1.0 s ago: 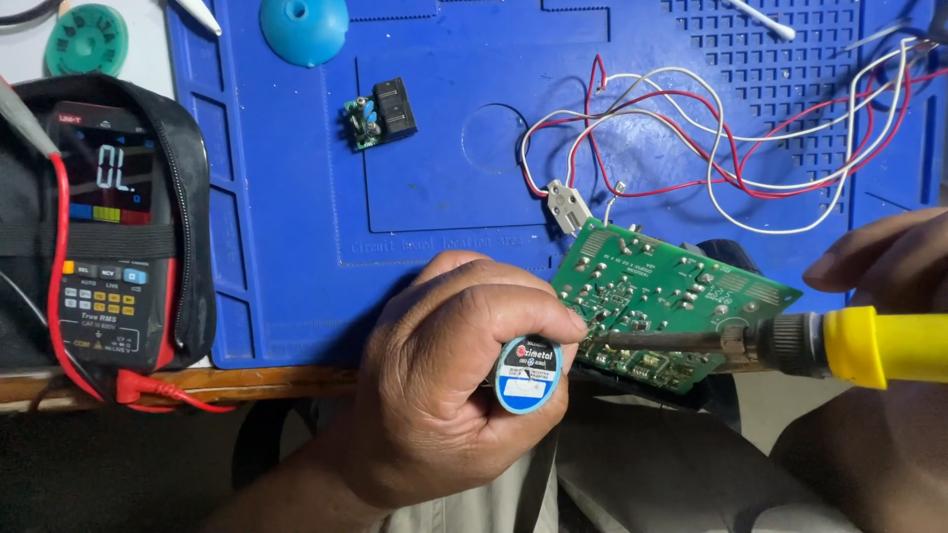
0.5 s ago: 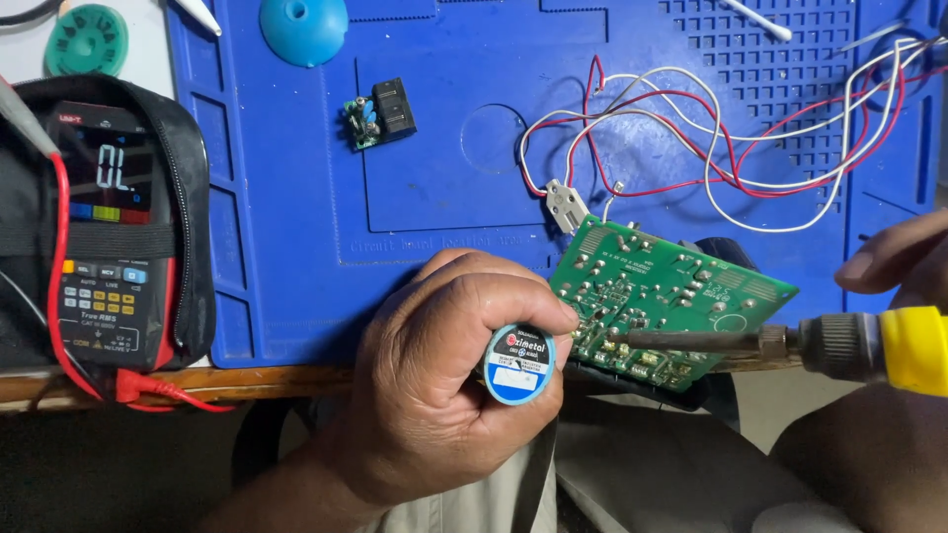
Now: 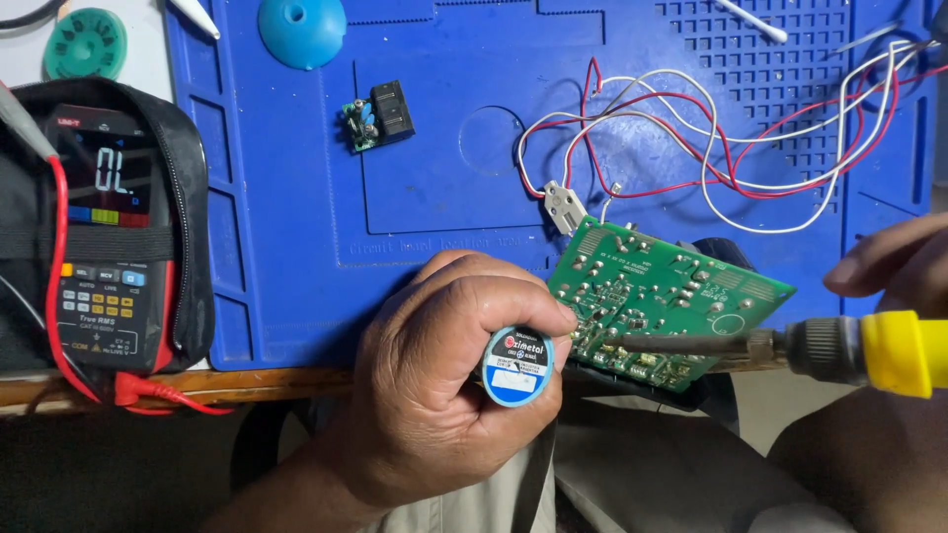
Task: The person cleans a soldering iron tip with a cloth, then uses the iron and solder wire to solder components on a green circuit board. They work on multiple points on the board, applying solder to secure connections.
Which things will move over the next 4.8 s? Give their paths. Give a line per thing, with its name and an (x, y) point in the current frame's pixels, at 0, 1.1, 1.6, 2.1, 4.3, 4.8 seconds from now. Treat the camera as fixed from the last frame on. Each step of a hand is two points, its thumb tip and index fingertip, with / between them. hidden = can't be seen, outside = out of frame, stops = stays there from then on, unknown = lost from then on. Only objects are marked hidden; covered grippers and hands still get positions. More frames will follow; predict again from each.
yellow-handled soldering iron: (818, 349) (808, 364) (802, 361) outside hidden (824, 392)
blue solder wire spool: (517, 367) (513, 366) (536, 409) (503, 373) (563, 416) (568, 402)
left hand: (546, 345)/(559, 319) (545, 346)/(556, 318) (578, 368)/(586, 349) (564, 361)/(553, 325) (618, 378)/(604, 352) (615, 380)/(615, 350)
right hand: (910, 357)/(873, 315) (906, 385)/(871, 341) (896, 385)/(870, 326) (920, 322)/(928, 275) unknown

